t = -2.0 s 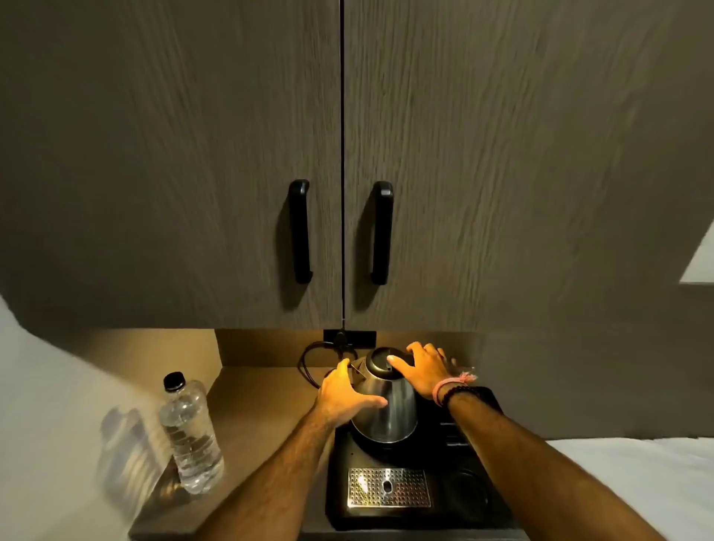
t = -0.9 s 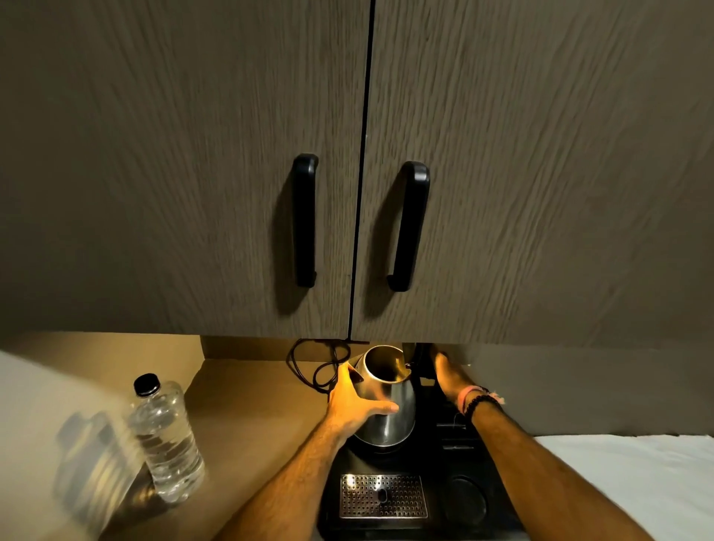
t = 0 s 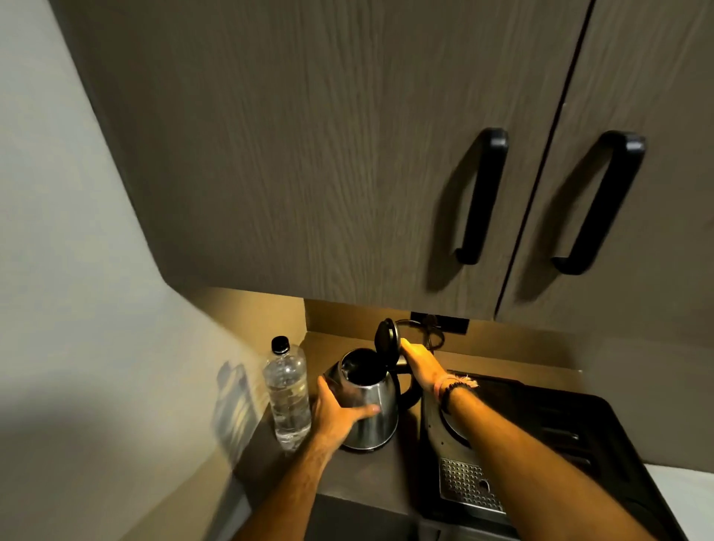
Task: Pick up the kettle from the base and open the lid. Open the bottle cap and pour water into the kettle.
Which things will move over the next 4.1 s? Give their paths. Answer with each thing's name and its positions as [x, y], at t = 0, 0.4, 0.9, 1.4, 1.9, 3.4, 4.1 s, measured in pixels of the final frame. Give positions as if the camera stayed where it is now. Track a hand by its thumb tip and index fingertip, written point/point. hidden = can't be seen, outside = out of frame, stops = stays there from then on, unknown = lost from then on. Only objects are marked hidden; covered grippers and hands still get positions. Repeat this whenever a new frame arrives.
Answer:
clear plastic water bottle: [288, 396] [288, 396] [291, 396] [289, 395] [289, 394] [290, 423] [282, 422]
black bottle cap: [280, 345] [280, 345] [283, 340] [277, 336] [319, 461] stops
left hand: [382, 411]/[326, 376] [353, 402]/[319, 376] [282, 342]/[282, 330] [297, 338]/[279, 328] [330, 472]/[318, 455] [324, 425]/[311, 381] [313, 436]/[303, 395]
right hand: [398, 349]/[388, 360] [388, 347]/[380, 356] [387, 345]/[387, 355] [388, 346]/[386, 352] [390, 341]/[390, 355] [396, 361]/[395, 340] [392, 351]/[404, 335]

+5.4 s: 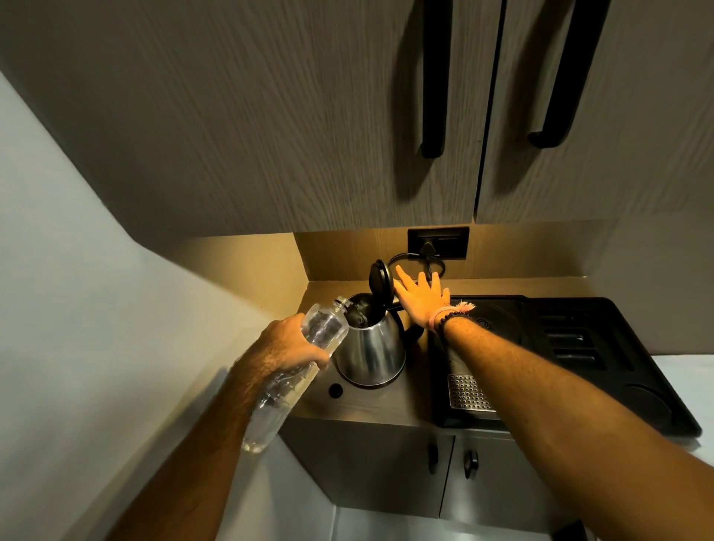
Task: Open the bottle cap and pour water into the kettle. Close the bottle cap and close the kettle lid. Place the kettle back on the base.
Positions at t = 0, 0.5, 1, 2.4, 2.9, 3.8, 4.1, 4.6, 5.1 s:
stainless steel electric kettle: [370, 342] [370, 342] [370, 342] [370, 342] [370, 342] [375, 341] [377, 341] [375, 339] [394, 318]
clear plastic water bottle: [295, 375] [303, 345] [298, 335] stops
black bottle cap: [335, 390] [335, 390] [335, 390] [274, 288] stops
left hand: [329, 366]/[312, 331] [329, 333]/[287, 315] [323, 344]/[278, 327] [287, 280]/[276, 279] [288, 284]/[276, 283] [382, 323]/[351, 288] [388, 329]/[349, 291] [389, 329]/[317, 303] [413, 311]/[348, 279]
right hand: [389, 284]/[401, 268] [388, 284]/[400, 270] [387, 285]/[401, 269] [386, 281]/[400, 270] [386, 281]/[400, 270] [377, 295]/[389, 278] [382, 317]/[387, 283] [399, 315]/[395, 300] [425, 294]/[422, 277]

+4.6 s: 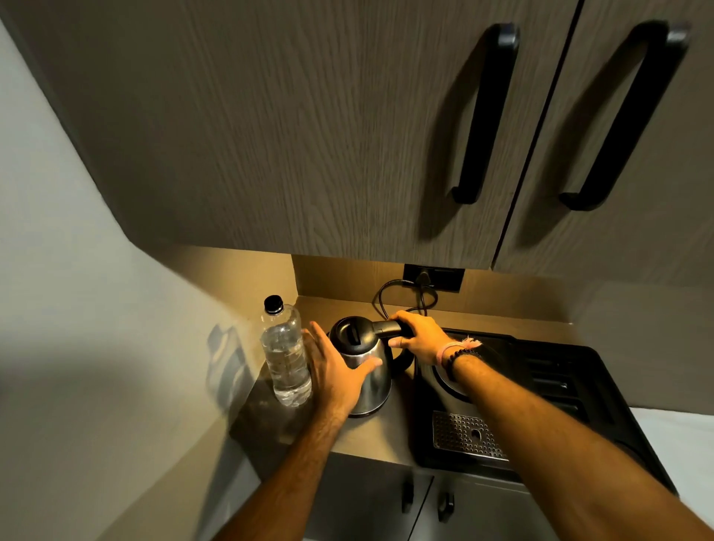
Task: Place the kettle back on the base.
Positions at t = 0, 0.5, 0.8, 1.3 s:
stainless steel electric kettle: [363, 366] [385, 347] [451, 335] [489, 342]
left hand: [380, 359]/[309, 324] [407, 343]/[344, 302] [477, 334]/[419, 285] [520, 335]/[457, 292]
right hand: [391, 344]/[389, 329] [421, 327]/[419, 309] [493, 320]/[491, 304] [532, 327]/[531, 312]

